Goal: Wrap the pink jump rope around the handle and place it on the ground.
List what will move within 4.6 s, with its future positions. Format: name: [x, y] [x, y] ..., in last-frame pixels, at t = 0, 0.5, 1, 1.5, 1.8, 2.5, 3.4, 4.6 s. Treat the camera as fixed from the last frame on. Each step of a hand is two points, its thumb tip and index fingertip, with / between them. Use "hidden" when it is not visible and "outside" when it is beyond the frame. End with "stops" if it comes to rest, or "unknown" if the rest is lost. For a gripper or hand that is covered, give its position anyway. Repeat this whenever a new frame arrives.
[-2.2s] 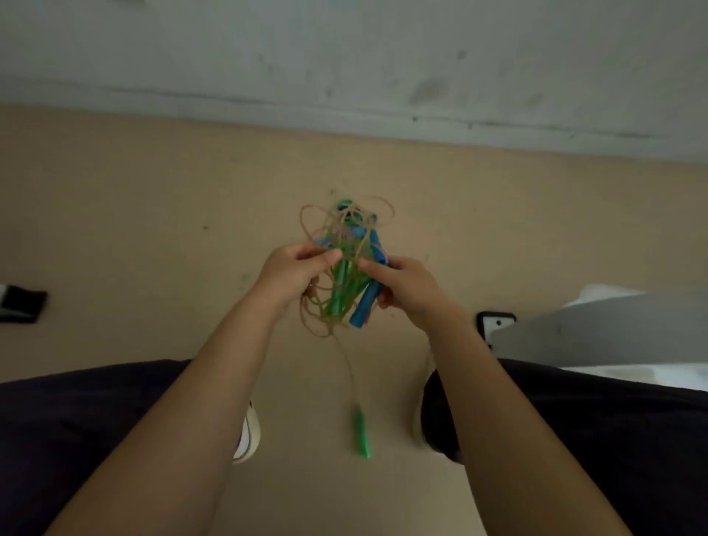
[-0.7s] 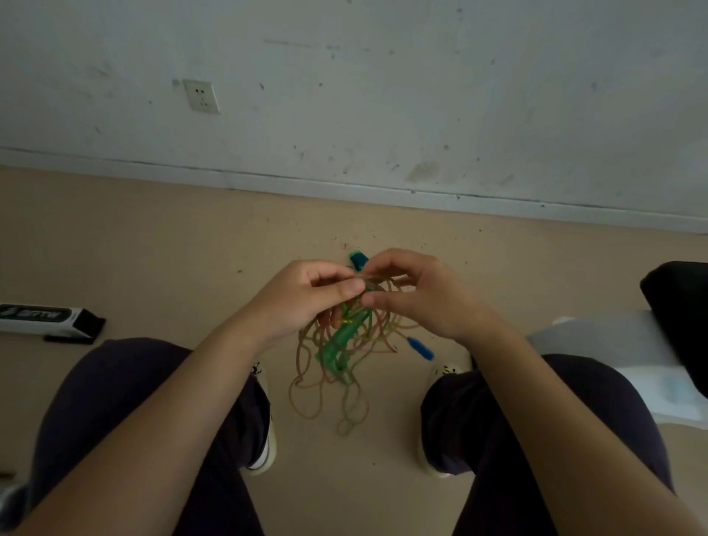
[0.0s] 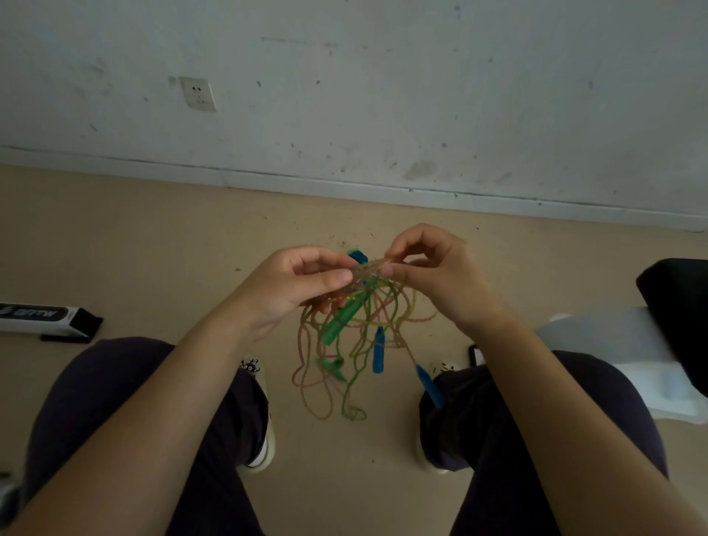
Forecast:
pink jump rope with green handles: [348, 309] [343, 313] [350, 313] [359, 301] [362, 322] [361, 318] [371, 299] [368, 285]
orange jump rope with blue handles: [387, 332] [360, 329] [382, 342] [381, 329] [398, 355] [375, 361] [361, 385] [347, 390]
green jump rope: [348, 343] [335, 346] [338, 352] [334, 351] [357, 355] [353, 357] [350, 371] [339, 374]
left hand: [351, 279]/[357, 265] [354, 284]/[356, 265] [344, 282]/[348, 269] [340, 274]/[342, 276] [370, 289]/[363, 297] [371, 302]/[367, 288] [388, 322]/[387, 307] [361, 311]/[367, 308]
right hand: [380, 272]/[391, 259] [366, 297]/[358, 273] [376, 302]/[366, 281] [391, 260]/[392, 260] [369, 279]/[370, 280] [374, 277]/[372, 280] [391, 245]/[386, 257] [413, 232]/[410, 239]

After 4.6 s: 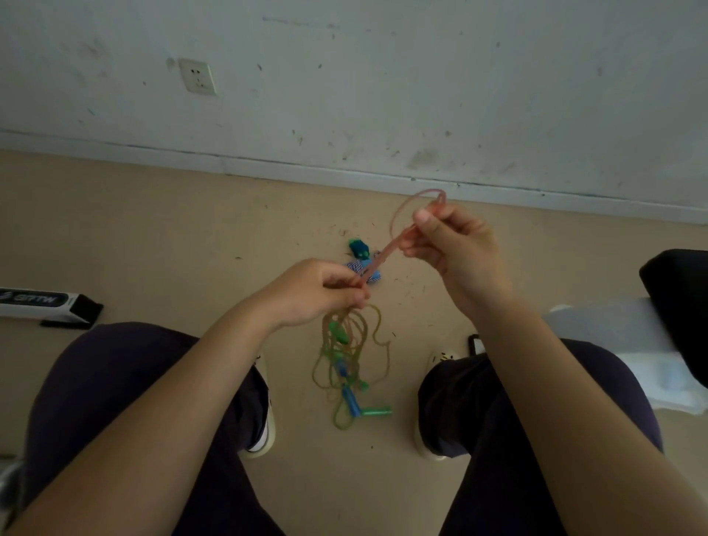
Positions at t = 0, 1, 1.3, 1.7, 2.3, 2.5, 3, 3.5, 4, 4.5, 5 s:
pink jump rope with green handles: [371, 271] [354, 280] [363, 274] [371, 280] [350, 275] [339, 302] [359, 299] [354, 310] [358, 298] [356, 300] [356, 289]
orange jump rope with blue handles: [348, 376] [352, 357] [359, 354] [353, 363] [345, 356] [323, 360] [362, 380] [352, 376] [345, 379] [338, 378] [352, 385]
green jump rope: [341, 359] [338, 346] [338, 362] [337, 365] [321, 363] [312, 368] [326, 389] [318, 384] [319, 379] [313, 382] [313, 386]
left hand: [363, 298]/[369, 295] [363, 251]/[358, 260] [367, 285]/[361, 285] [344, 257]/[341, 255] [339, 261]/[341, 281] [356, 266]/[363, 287] [341, 293]/[353, 296] [366, 278]/[375, 288] [354, 283]/[359, 278] [349, 280]/[352, 276] [364, 289]/[343, 310]
right hand: [417, 217]/[414, 225] [365, 262]/[369, 264] [384, 244]/[378, 246] [406, 233]/[403, 247] [412, 230]/[411, 247] [390, 245]/[411, 257] [379, 253]/[387, 282] [362, 280]/[365, 282] [395, 240]/[383, 263] [394, 237]/[390, 246] [386, 240]/[392, 262]

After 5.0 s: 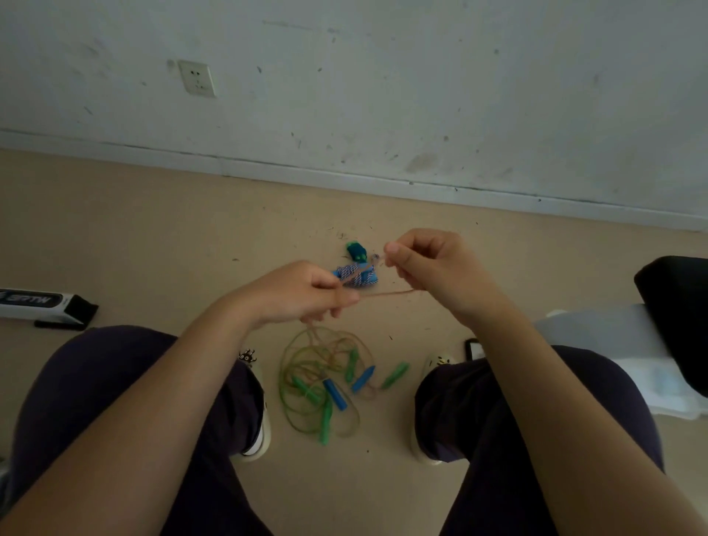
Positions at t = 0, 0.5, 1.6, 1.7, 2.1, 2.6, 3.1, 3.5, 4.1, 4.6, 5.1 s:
pink jump rope with green handles: [354, 293] [344, 310] [353, 276] [352, 270] [349, 294] [354, 295] [346, 283] [335, 293] [336, 281] stops
left hand: [362, 293]/[340, 314] [360, 278]/[361, 291] [325, 282]/[327, 299] [325, 278]/[328, 296] [347, 283]/[350, 300] [359, 281]/[351, 306] [338, 286]/[341, 300] [354, 294]/[360, 302] [351, 273]/[355, 280] [358, 280]/[365, 289] [342, 273]/[335, 283]
right hand: [385, 245]/[390, 266] [356, 292]/[365, 241] [386, 259]/[381, 273] [407, 247]/[401, 261] [364, 274]/[369, 287] [358, 264]/[360, 270] [402, 239]/[399, 256] [368, 268]/[371, 273] [357, 274]/[357, 267] [363, 281]/[364, 273] [385, 266]/[390, 257]

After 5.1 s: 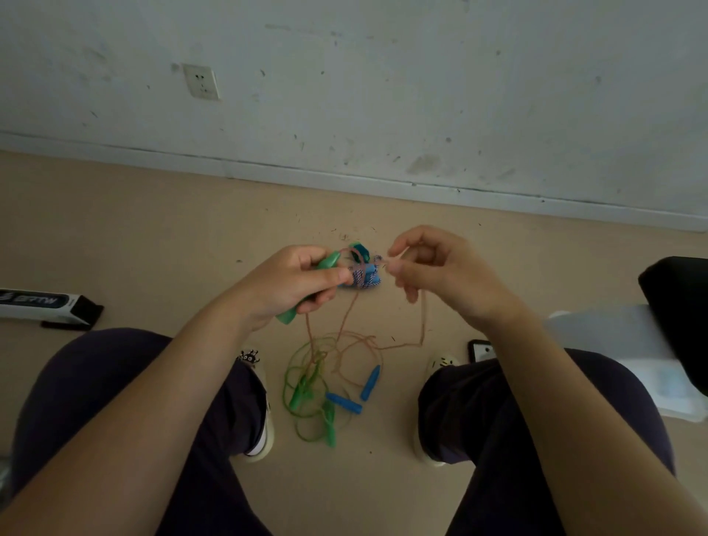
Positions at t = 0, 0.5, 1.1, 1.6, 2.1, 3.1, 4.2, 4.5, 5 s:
pink jump rope with green handles: [337, 282] [330, 277] [328, 283] [337, 295] [338, 297] [344, 310] [353, 301] [348, 299] [349, 295]
green jump rope: [312, 392] [313, 386] [305, 385] [307, 381] [304, 370] [321, 375] [306, 370] [326, 389] [326, 389]
left hand: [345, 273]/[338, 284] [333, 269]/[329, 282] [330, 279]/[327, 289] [345, 296]/[344, 299] [348, 298]/[347, 302] [350, 313]/[357, 305] [357, 281]/[365, 283] [374, 300]/[383, 274] [355, 320]/[348, 309]
right hand: [387, 266]/[392, 258] [417, 237]/[419, 243] [388, 274]/[392, 271] [371, 282]/[375, 281] [352, 302]/[360, 297] [365, 289]/[369, 294] [376, 280]/[373, 277] [374, 264]/[374, 267] [372, 287]/[379, 290]

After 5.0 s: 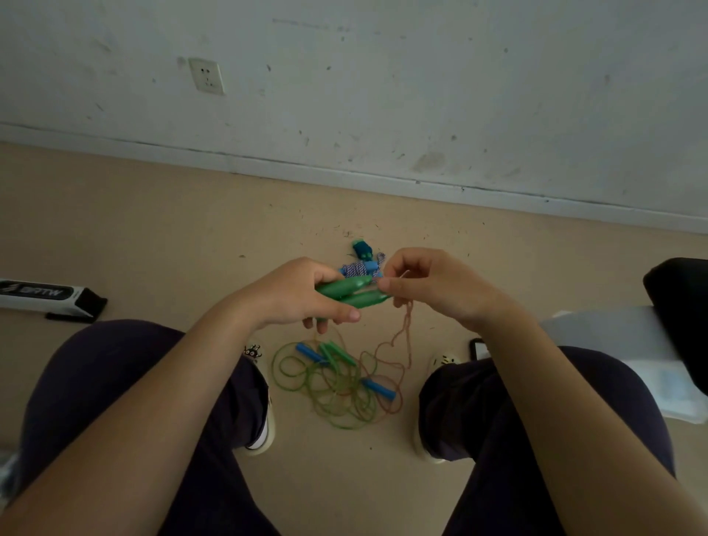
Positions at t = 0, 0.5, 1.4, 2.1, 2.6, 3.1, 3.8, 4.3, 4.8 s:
pink jump rope with green handles: [354, 291] [355, 272] [358, 276] [349, 286] [369, 314] [366, 280] [374, 280] [368, 245] [351, 249]
left hand: [359, 316]/[353, 305] [353, 293]/[358, 290] [360, 290]/[360, 297] [358, 308]/[352, 303] [380, 310]/[376, 320] [365, 266]/[368, 276] [369, 270]/[379, 291] [357, 256]/[366, 233] [340, 258]/[333, 236]
right hand: [377, 282]/[384, 286] [390, 266]/[388, 267] [389, 257]/[381, 257] [367, 283]/[367, 278] [367, 295]/[369, 288] [368, 266]/[369, 257] [377, 255]/[370, 260] [363, 269]/[359, 260] [380, 255]/[378, 272]

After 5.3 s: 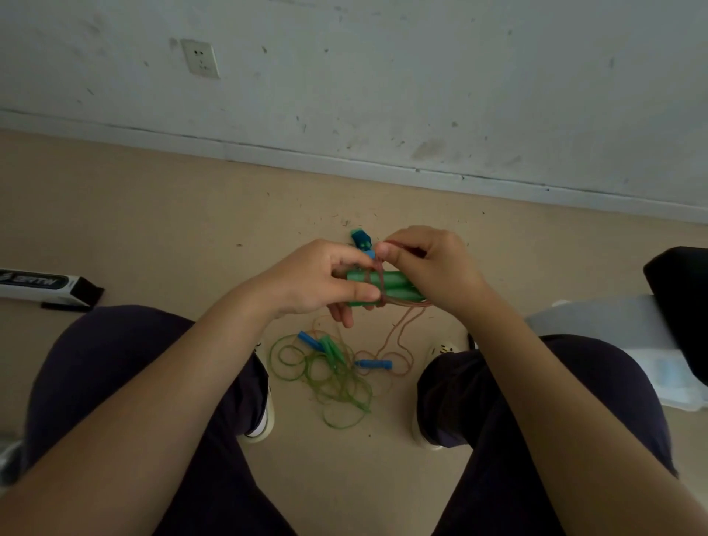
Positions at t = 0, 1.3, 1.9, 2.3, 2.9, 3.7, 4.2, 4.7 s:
pink jump rope with green handles: [382, 286] [369, 228] [371, 232] [369, 232] [359, 226] [355, 219] [381, 289] [386, 283]
left hand: [375, 294]/[387, 276] [357, 246]/[373, 231] [364, 242]/[371, 227] [361, 241]/[370, 227] [351, 230]/[354, 227] [345, 226]/[346, 220] [368, 294]/[384, 283] [396, 284]/[390, 276]
right hand: [378, 246]/[375, 257] [367, 239]/[362, 252] [375, 237]/[365, 251] [374, 236]/[363, 248] [363, 245]/[356, 260] [364, 243]/[375, 269] [411, 211]/[409, 228] [393, 217]/[389, 231]

